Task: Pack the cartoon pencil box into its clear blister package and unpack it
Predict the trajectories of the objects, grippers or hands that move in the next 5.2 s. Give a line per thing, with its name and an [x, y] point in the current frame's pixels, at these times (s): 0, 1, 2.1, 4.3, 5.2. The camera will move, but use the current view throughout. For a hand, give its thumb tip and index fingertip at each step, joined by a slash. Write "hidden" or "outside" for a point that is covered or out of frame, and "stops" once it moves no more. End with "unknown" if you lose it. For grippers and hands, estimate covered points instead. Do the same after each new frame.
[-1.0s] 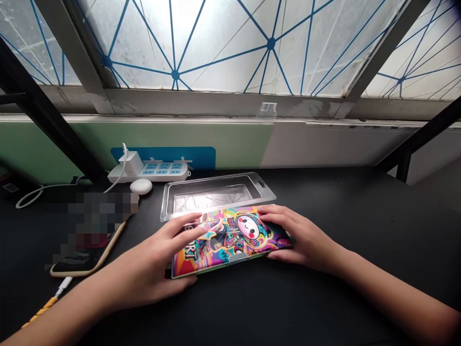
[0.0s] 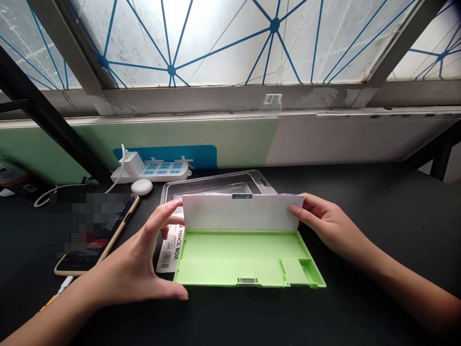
cartoon pencil box: [245, 252] [247, 259] [245, 257] [235, 245] [221, 194]
left hand: [180, 284]/[172, 204] [181, 279]/[201, 241] [194, 268]/[198, 227] [171, 256]/[192, 221] [163, 215]/[150, 177]
right hand: [289, 208]/[281, 206] [304, 302]/[264, 232] [278, 219]/[280, 223] unknown

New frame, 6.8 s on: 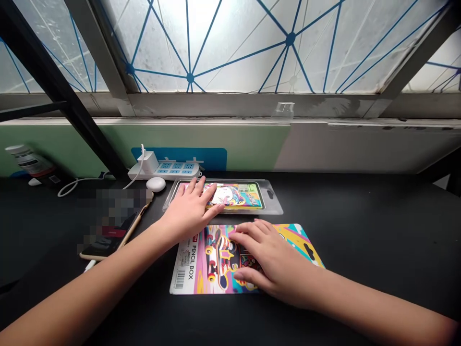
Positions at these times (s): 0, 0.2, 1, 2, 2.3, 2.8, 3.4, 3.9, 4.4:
cartoon pencil box: [222, 196] [222, 196] [222, 217] [221, 216] [227, 220] [235, 227] [235, 227] hidden hidden
clear plastic blister shell: [225, 197] [225, 197] [220, 218] [218, 218] [224, 220] [239, 227] [199, 229] [189, 246] hidden
printed cardboard backing card: [246, 259] [247, 258] [317, 235] [319, 229] [317, 235] [319, 232] [276, 232] [248, 231] [254, 234]
left hand: [223, 205]/[216, 186] [212, 209]/[207, 190] [218, 217]/[213, 207] [221, 218]/[215, 209] [229, 220]/[227, 204] [184, 178]/[193, 180] [182, 179]/[201, 184] [208, 207]/[211, 196] [225, 217]/[218, 200]
right hand: [233, 278]/[228, 244] [233, 257]/[238, 231] [290, 208]/[308, 220] [283, 204]/[293, 208] [274, 208]/[283, 213] [285, 210]/[290, 211] [236, 209]/[241, 197] [252, 205]/[252, 200] [279, 214]/[290, 207]

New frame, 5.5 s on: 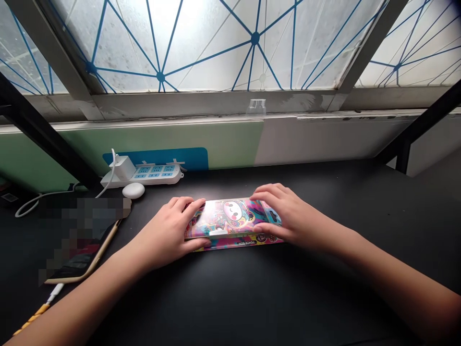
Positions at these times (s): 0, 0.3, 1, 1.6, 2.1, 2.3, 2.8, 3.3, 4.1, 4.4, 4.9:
cartoon pencil box: [229, 219] [231, 218] hidden hidden hidden hidden hidden hidden hidden [180, 200] [178, 207]
clear plastic blister shell: [230, 223] [233, 218] hidden hidden hidden hidden hidden hidden [171, 211] [176, 204] [177, 210]
printed cardboard backing card: [232, 242] [233, 239] [226, 219] [222, 216] [223, 216] [224, 216] [229, 214] [237, 212] [242, 210] [253, 209] [255, 214]
left hand: [207, 239]/[205, 202] [206, 233]/[212, 200] [210, 236]/[204, 225] [208, 244]/[206, 200] [208, 245]/[204, 199] [209, 243]/[206, 198] [194, 208]/[191, 182] [182, 195]/[184, 189] [188, 187]/[185, 183] [177, 190]/[178, 186] [182, 201]/[186, 186]
right hand: [254, 228]/[251, 205] [256, 221]/[253, 193] [254, 228]/[239, 220] [249, 247]/[232, 216] [245, 253]/[229, 213] [241, 257]/[229, 213] [210, 255]/[204, 207] [225, 240]/[217, 200] [236, 241]/[225, 199] [248, 241]/[235, 199] [231, 241]/[226, 205]

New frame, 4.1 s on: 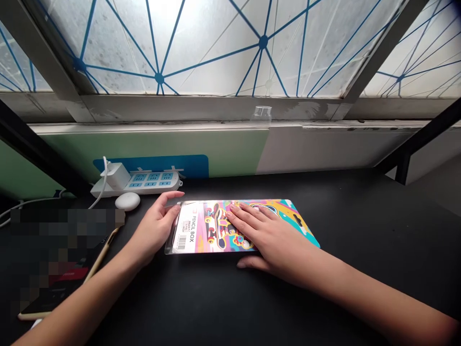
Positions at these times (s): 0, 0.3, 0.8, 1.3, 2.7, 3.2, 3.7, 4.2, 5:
cartoon pencil box: hidden [181, 226] [179, 249] [193, 256] [207, 296] [207, 296] [207, 296] [210, 267] [208, 270]
clear plastic blister shell: [170, 240] [176, 230] [178, 248] [192, 254] [210, 252] stops
printed cardboard backing card: [245, 226] [258, 226] [261, 237] [277, 239] outside [236, 340] [231, 301] outside outside
left hand: [187, 204]/[184, 196] [176, 206]/[176, 199] [181, 221]/[186, 201] [204, 248]/[204, 213] [201, 250]/[201, 217] [208, 240]/[214, 222] [213, 234]/[218, 215] [201, 239]/[203, 217] [191, 234]/[187, 201]
right hand: [239, 264]/[227, 216] [252, 265]/[238, 215] [235, 264]/[229, 223] [254, 271]/[236, 227] [329, 297]/[304, 286] outside/[160, 310] [167, 341]/[162, 300] [230, 221]/[231, 219] [240, 231]/[244, 213]

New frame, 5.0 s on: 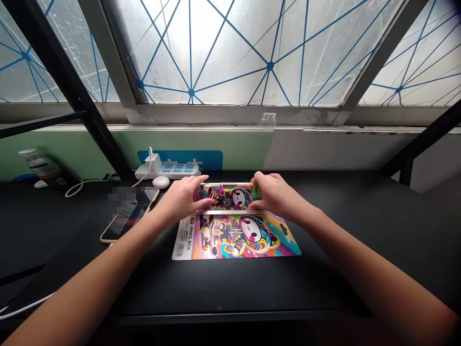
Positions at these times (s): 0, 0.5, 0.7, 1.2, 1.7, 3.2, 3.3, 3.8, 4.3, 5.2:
cartoon pencil box: [229, 198] [243, 234] [243, 239] [243, 238] [244, 235] [236, 228] [236, 229] [238, 233] [241, 240] [247, 228]
left hand: [212, 200]/[209, 178] [191, 248]/[219, 243] [193, 257]/[212, 243] [194, 253]/[193, 212] [195, 255]/[182, 200] [200, 249]/[197, 209] [200, 253]/[197, 208] [200, 249]/[204, 215] [198, 251]/[201, 215] [199, 254]/[193, 206]
right hand: [248, 204]/[252, 189] [279, 245]/[260, 243] [273, 260]/[263, 243] [273, 261]/[266, 227] [280, 212]/[276, 211] [257, 222]/[254, 213] [242, 223]/[240, 215] [238, 209]/[233, 212] [275, 321]/[267, 277] [277, 244]/[272, 207]

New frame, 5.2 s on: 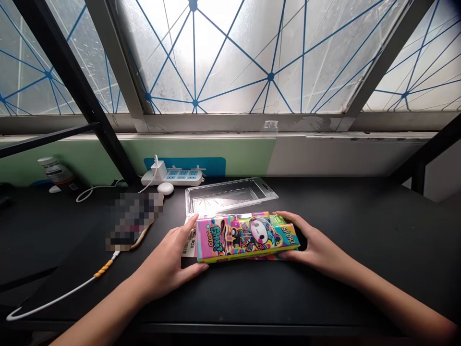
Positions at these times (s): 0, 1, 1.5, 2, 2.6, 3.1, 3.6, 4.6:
cartoon pencil box: [247, 238] [232, 187] [230, 191] [224, 187] [224, 187] [226, 197] [229, 201] [239, 197]
printed cardboard backing card: [190, 245] [190, 245] [190, 245] [232, 235] [253, 255] [287, 206] [299, 209] [289, 215]
left hand: [201, 262]/[195, 214] [213, 203]/[205, 187] [212, 206]/[207, 190] [216, 208]/[215, 192] [206, 199]/[205, 193] [211, 198]/[210, 204] [216, 208]/[215, 195] [215, 198]/[215, 188]
right hand: [280, 254]/[275, 215] [253, 199]/[250, 181] [253, 203]/[250, 190] [239, 237]/[237, 217] [257, 216]/[263, 216] [276, 191]/[280, 194] [271, 195]/[278, 203] [264, 200]/[274, 206]

